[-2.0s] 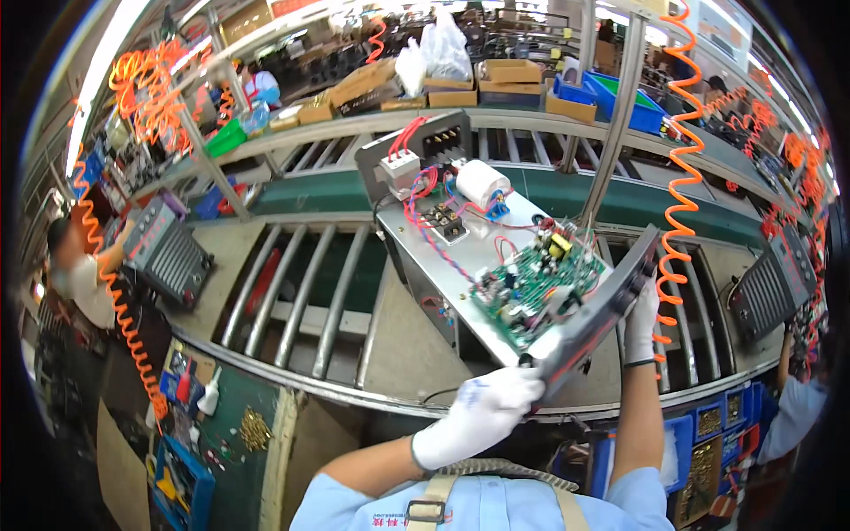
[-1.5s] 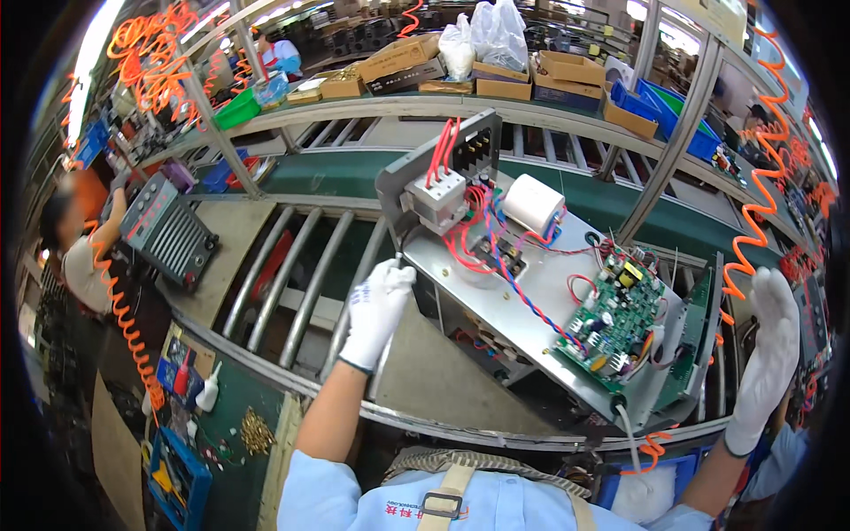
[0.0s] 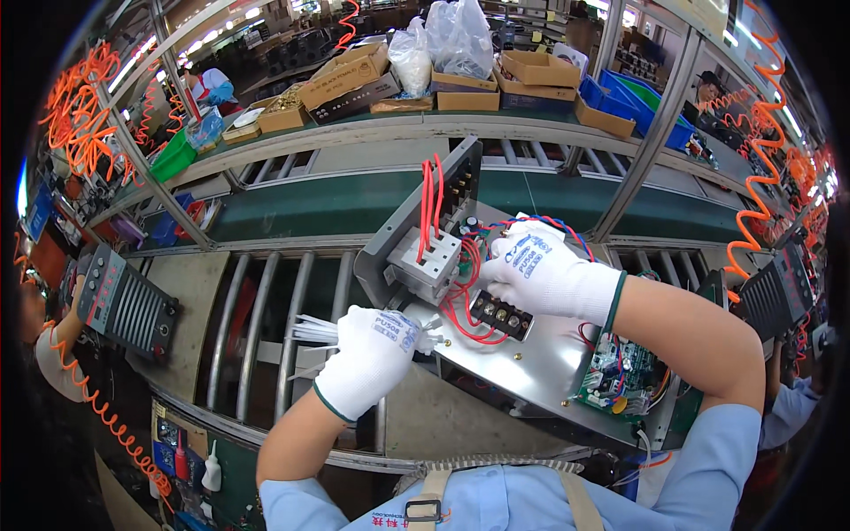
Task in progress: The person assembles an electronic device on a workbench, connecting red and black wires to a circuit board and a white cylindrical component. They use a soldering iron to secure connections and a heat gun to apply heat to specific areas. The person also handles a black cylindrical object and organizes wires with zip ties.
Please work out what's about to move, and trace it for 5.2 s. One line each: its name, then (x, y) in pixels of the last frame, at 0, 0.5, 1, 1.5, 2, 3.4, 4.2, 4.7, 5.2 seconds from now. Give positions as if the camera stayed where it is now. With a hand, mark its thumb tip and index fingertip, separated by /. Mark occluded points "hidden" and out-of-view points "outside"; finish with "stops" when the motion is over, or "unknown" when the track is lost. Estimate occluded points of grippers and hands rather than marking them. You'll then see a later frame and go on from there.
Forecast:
bundle of white zip ties: (332, 332) (439, 335) (426, 352) (368, 242) (360, 273) (332, 282) (436, 355) (572, 396) (599, 385)
twisted red and blue wire: (568, 232) (568, 232) (568, 232) (568, 232) (568, 232) (568, 232) (568, 232) (552, 336) (563, 337)
short black cable: (489, 230) (489, 230) (527, 244) (493, 212) (475, 216) (475, 224) hidden hidden hidden
left hand: (404, 341)/(403, 341) (454, 328)/(444, 324) (430, 339)/(437, 303) (371, 234)/(379, 194) (372, 233)/(378, 203) (360, 232)/(351, 216) (476, 354)/(495, 313) (573, 396)/(594, 364) (608, 389)/(617, 374)
right hand: (498, 294)/(491, 283) (470, 314)/(468, 294) (538, 219)/(537, 210) (500, 189)/(501, 188) (479, 222)/(464, 216) (479, 234)/(471, 223) (487, 478)/(507, 416) (599, 403)/(605, 392) (631, 385)/(635, 378)

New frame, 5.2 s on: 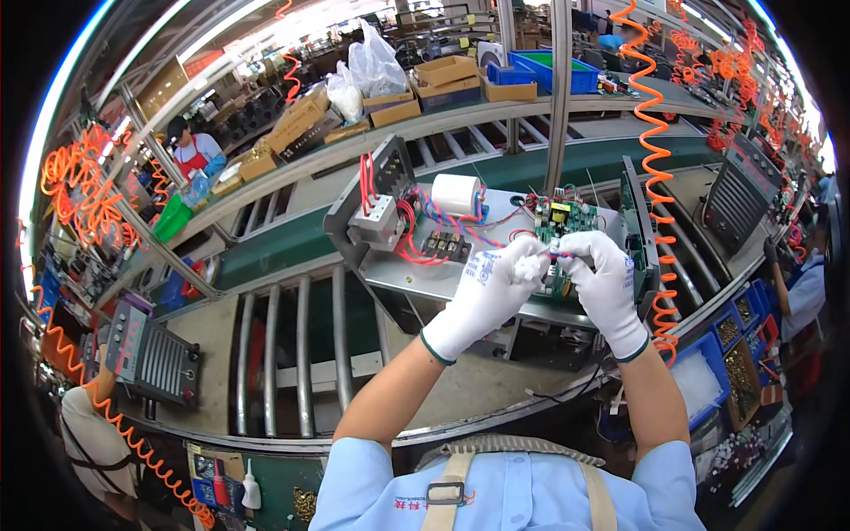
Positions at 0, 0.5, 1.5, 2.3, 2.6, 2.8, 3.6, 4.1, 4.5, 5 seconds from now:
bundle of white zip ties: (530, 268) (387, 286) (453, 422) (463, 282) (491, 281) (467, 269) (532, 284) (529, 280) (521, 286) (472, 333)
twisted red and blue wire: (478, 235) (429, 251) (448, 318) (476, 280) (505, 288) (485, 268) (448, 279) (446, 280) (445, 282) (470, 286)
left hand: (538, 269)/(543, 256) (396, 276)/(398, 251) (457, 413)/(459, 412) (466, 280)/(471, 273) (495, 285)/(493, 281) (467, 273)/(466, 267) (531, 285)/(543, 272) (532, 280)/(540, 269) (522, 291)/(535, 273) (515, 312)/(520, 287)
right hand: (562, 264)/(562, 255) (464, 274)/(464, 267) (470, 369)/(461, 365) (546, 344)/(559, 311) (538, 319)/(543, 301) (545, 330)/(550, 310) (556, 294)/(556, 283) (557, 294)/(556, 280) (555, 293)/(554, 283) (596, 324)/(592, 301)

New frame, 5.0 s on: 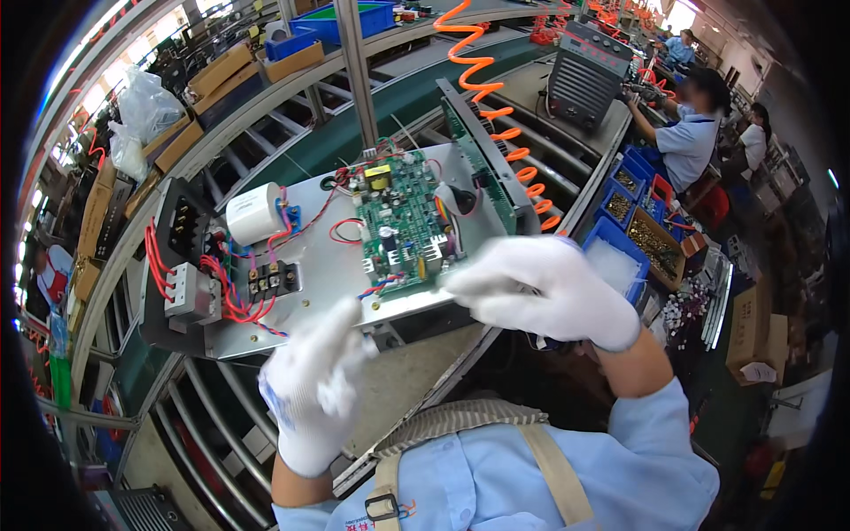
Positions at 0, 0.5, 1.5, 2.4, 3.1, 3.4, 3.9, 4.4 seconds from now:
bundle of white zip ties: (339, 392) (441, 414) (384, 249) (364, 223) (345, 224) (335, 225) hidden hidden
grey and black cable bundle: hidden (484, 320) (518, 298) (501, 280) (487, 290) (481, 293) (472, 299) (477, 255)
slim dark metal hand tool: hidden hidden (631, 316) (631, 316) (631, 316) (631, 316) (626, 328) (617, 347)
left hand: (374, 339)/(365, 305) (486, 360)/(491, 355) (479, 279)/(475, 264) (454, 261)/(466, 254) (423, 245)/(436, 237) (448, 246)/(456, 222) (434, 255)/(447, 242) (433, 235)/(438, 233)
right hand: (482, 305)/(465, 279) (485, 401)/(485, 383) (550, 316)/(557, 294) (534, 304)/(538, 286) (494, 286)/(504, 279) (507, 290)/(526, 271) (630, 340)/(639, 340) (634, 372)/(633, 348)

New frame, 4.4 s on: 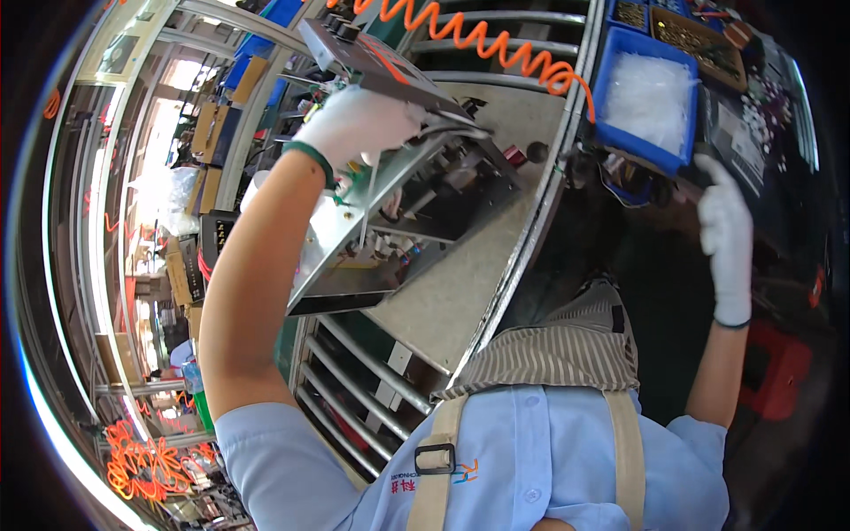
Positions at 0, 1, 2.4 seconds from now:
grey and black cable bundle: (454, 126) (471, 112) (423, 114)
slim dark metal hand tool: (688, 173) (416, 162) (401, 185)
left hand: (391, 131)/(399, 128) (392, 125)/(404, 119) (297, 258)/(296, 240)
right hand: (711, 197)/(698, 164) (460, 235)/(442, 185) (408, 191)/(384, 192)

